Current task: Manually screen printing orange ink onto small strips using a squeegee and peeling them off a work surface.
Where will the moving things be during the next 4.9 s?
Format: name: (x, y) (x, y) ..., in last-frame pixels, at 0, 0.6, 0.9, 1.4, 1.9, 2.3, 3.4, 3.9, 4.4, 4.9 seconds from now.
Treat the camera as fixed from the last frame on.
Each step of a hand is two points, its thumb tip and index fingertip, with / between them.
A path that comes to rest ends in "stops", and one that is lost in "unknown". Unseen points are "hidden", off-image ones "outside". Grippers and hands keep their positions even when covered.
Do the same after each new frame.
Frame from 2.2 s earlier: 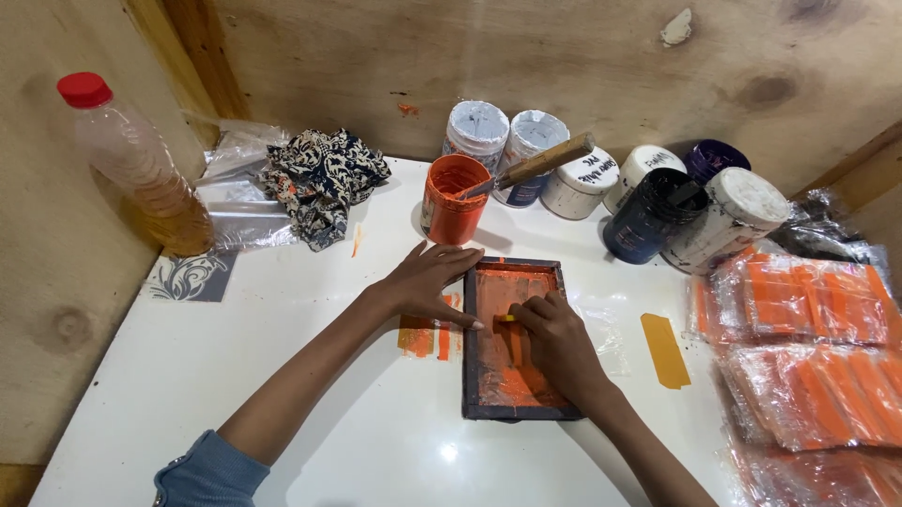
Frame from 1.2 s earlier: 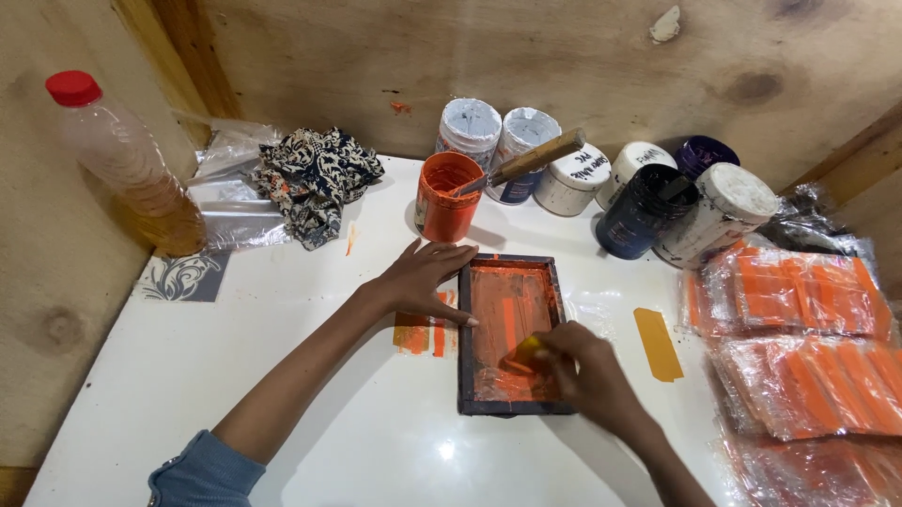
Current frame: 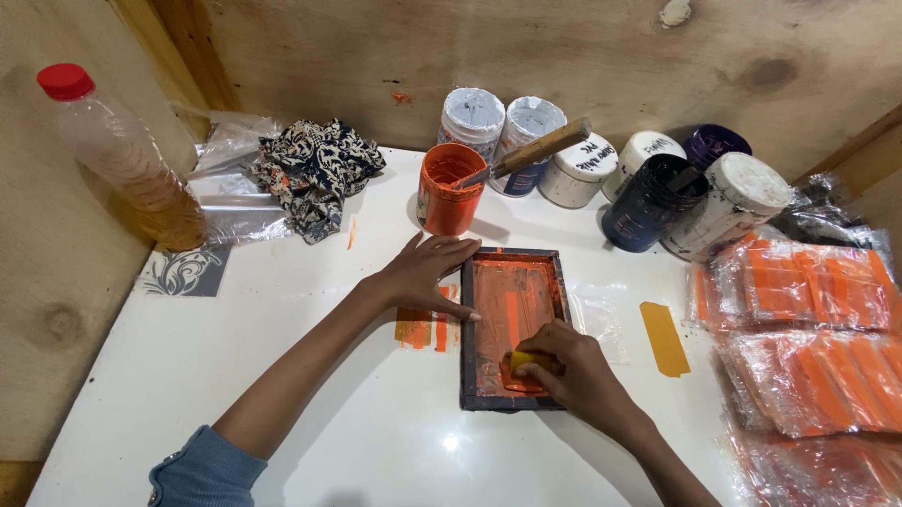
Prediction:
small yellow squeegee: (523, 368) (517, 339) (515, 328) (510, 288) (518, 273) (532, 275) (551, 277) stops
left hand: (474, 320)/(479, 241) (477, 329)/(480, 244) (476, 327)/(480, 243) (477, 325)/(480, 243) (476, 326)/(481, 243) (477, 325)/(480, 243) (403, 258)/(406, 263) (405, 268)/(407, 286) (407, 297)/(401, 300) (406, 298)/(400, 298)
right hand: (519, 369)/(516, 356) (516, 335)/(515, 321) (514, 324)/(514, 308) (507, 284)/(511, 269) (514, 268)/(522, 256) (529, 269)/(542, 257) (568, 264)/(582, 267) (560, 297)/(563, 271) (557, 306)/(558, 267) (558, 306)/(558, 269)

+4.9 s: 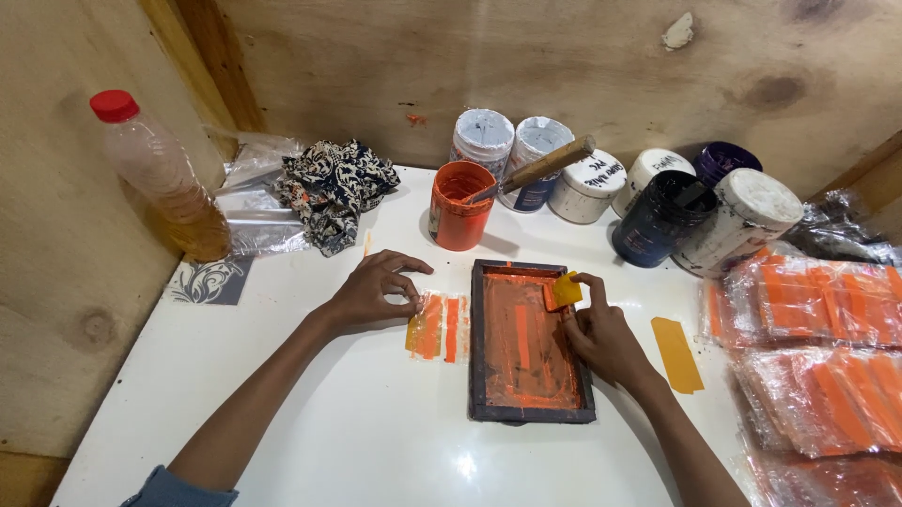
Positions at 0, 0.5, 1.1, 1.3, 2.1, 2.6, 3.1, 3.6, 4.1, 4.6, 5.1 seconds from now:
small yellow squeegee: (562, 292) (562, 293) (563, 293) (564, 292) (605, 273) (584, 282) (577, 287) (573, 291) (574, 290) (567, 289) (532, 296)
black screen printing frame: (528, 341) (528, 341) (530, 339) (532, 339) (584, 311) (548, 327) (542, 335) stops
left hand: (420, 310)/(414, 310) (418, 313)/(414, 315) (418, 311)/(413, 315) (418, 310)/(412, 314) (405, 308)/(402, 311) (400, 288)/(394, 303) (399, 285)/(392, 300) (407, 279)/(405, 287) (475, 355)/(481, 288) (507, 356)/(508, 258) (504, 356)/(508, 259)
right hand: (569, 320)/(570, 283) (571, 325)/(569, 284) (571, 327)/(570, 285) (570, 324)/(570, 283) (611, 306)/(619, 268) (592, 315)/(593, 276) (588, 322)/(583, 282) (583, 327)/(578, 283) (586, 291)/(600, 276) (582, 289)/(586, 280) (547, 295)/(544, 295)

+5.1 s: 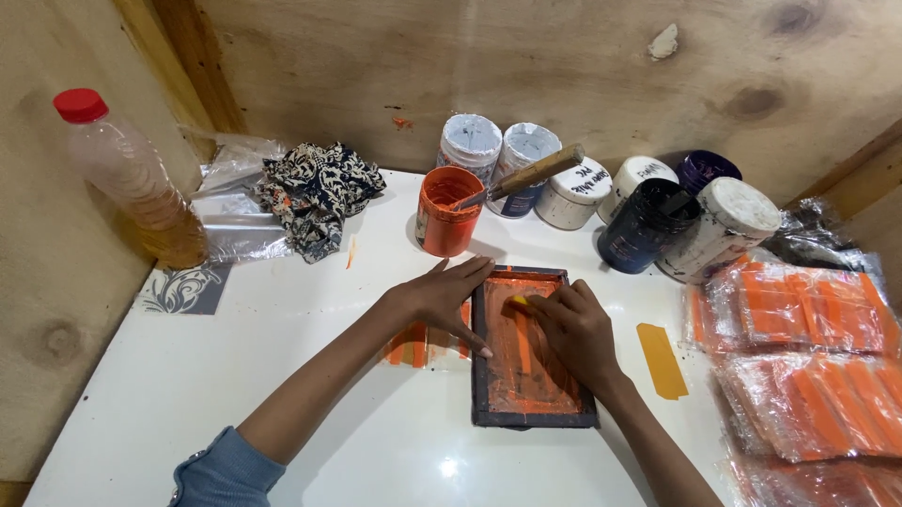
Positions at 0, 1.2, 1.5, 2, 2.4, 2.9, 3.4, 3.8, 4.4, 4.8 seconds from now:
small yellow squeegee: (517, 303) (520, 273) (519, 279) (517, 291) (518, 315) (521, 343) (526, 378) (524, 289) (502, 283) (503, 325)
right hand: (533, 302)/(530, 302) (528, 279)/(525, 274) (532, 282)/(522, 282) (534, 292)/(523, 297) (533, 315)/(525, 317) (537, 343)/(524, 346) (528, 385)/(533, 376) (537, 288)/(529, 281) (512, 284)/(508, 289) (519, 317)/(505, 324)

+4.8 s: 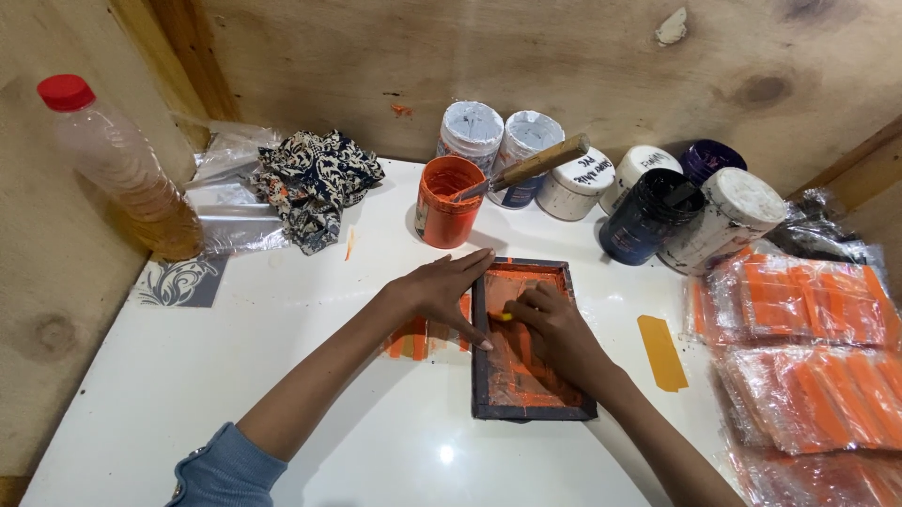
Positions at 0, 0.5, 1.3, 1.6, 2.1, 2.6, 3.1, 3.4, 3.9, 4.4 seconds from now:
small yellow squeegee: (503, 317) (519, 360) (518, 288) (519, 314) (522, 365) (554, 290) stops
clear plastic strip with orange stripes: (441, 341) (441, 341) (441, 341) (441, 341) (441, 341) (441, 341) (431, 326) stops
left hand: (488, 357)/(493, 254) (484, 352)/(493, 254) (489, 353)/(494, 255) (487, 354)/(491, 256) (484, 351)/(493, 254) (480, 295)/(480, 256) (391, 293)/(396, 295) (386, 312)/(388, 312) (383, 313)/(382, 310) (382, 313)/(378, 311)
right hand: (519, 310)/(505, 316) (538, 359)/(521, 352) (529, 288)/(524, 289) (539, 310)/(527, 313) (541, 374)/(528, 354) (566, 288)/(565, 266) (561, 287)/(566, 265) (567, 298)/(574, 263) (572, 315)/(561, 276) (573, 316)/(558, 274)

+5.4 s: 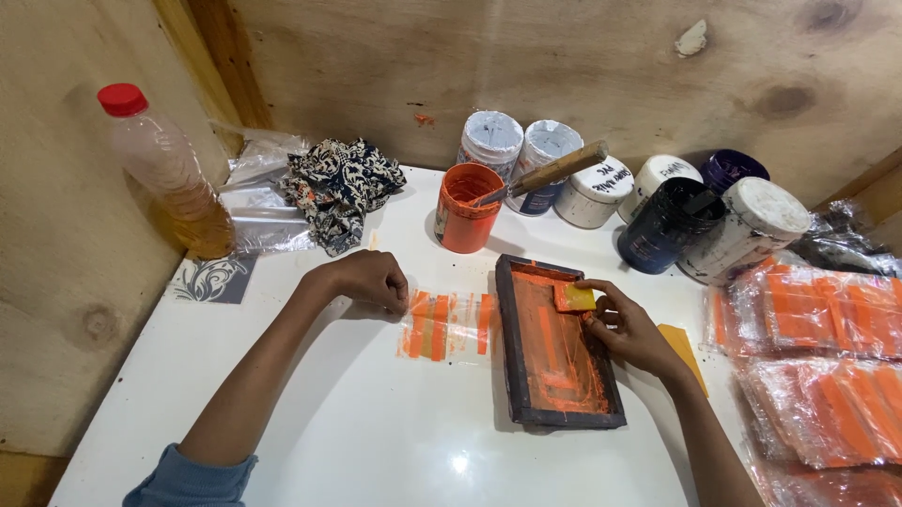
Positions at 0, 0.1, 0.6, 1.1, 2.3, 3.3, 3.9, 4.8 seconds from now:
small yellow squeegee: (574, 297) (574, 297) (601, 286) (612, 281) (591, 296) (563, 296) (566, 283) (558, 285)
black screen printing frame: (557, 341) (559, 341) (595, 325) (591, 325) (571, 342) stops
clear plastic strip with orange stripes: (454, 328) (454, 328) (476, 330) (472, 324) (469, 345) stops
left hand: (402, 316)/(398, 313) (402, 316)/(398, 313) (399, 319)/(394, 318) (392, 304)/(389, 308) (522, 391)/(525, 293) (538, 368)/(526, 270) stops
right hand: (595, 323)/(577, 282) (594, 323)/(576, 281) (621, 315)/(605, 270) (629, 309)/(620, 268) (604, 312)/(605, 276) (578, 300)/(575, 289) (588, 286)/(581, 279) (575, 285)/(566, 285)

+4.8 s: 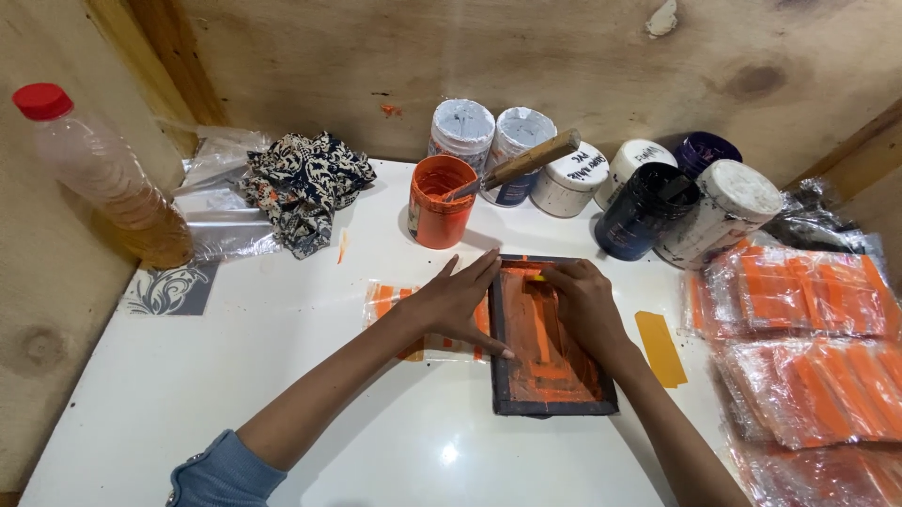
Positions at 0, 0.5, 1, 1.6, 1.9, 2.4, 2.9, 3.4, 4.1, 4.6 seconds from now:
small yellow squeegee: (534, 277) (535, 309) (539, 340) (542, 371) (565, 320) (572, 276) (541, 279) (534, 317) (545, 370) (584, 286)
left hand: (513, 366)/(500, 263) (511, 367)/(499, 264) (506, 363)/(499, 258) (506, 362)/(499, 259) (512, 367)/(500, 265) (513, 366)/(500, 263) (513, 367)/(500, 265) (513, 367)/(500, 263) (509, 361)/(501, 259) (387, 272)/(389, 264)
right hand: (552, 277)/(543, 277) (554, 308)/(541, 306) (560, 343)/(546, 329) (570, 375)/(551, 361) (575, 327)/(580, 316) (570, 280)/(576, 276) (545, 287)/(545, 285) (553, 317)/(540, 313) (559, 374)/(547, 365) (598, 287)/(601, 261)

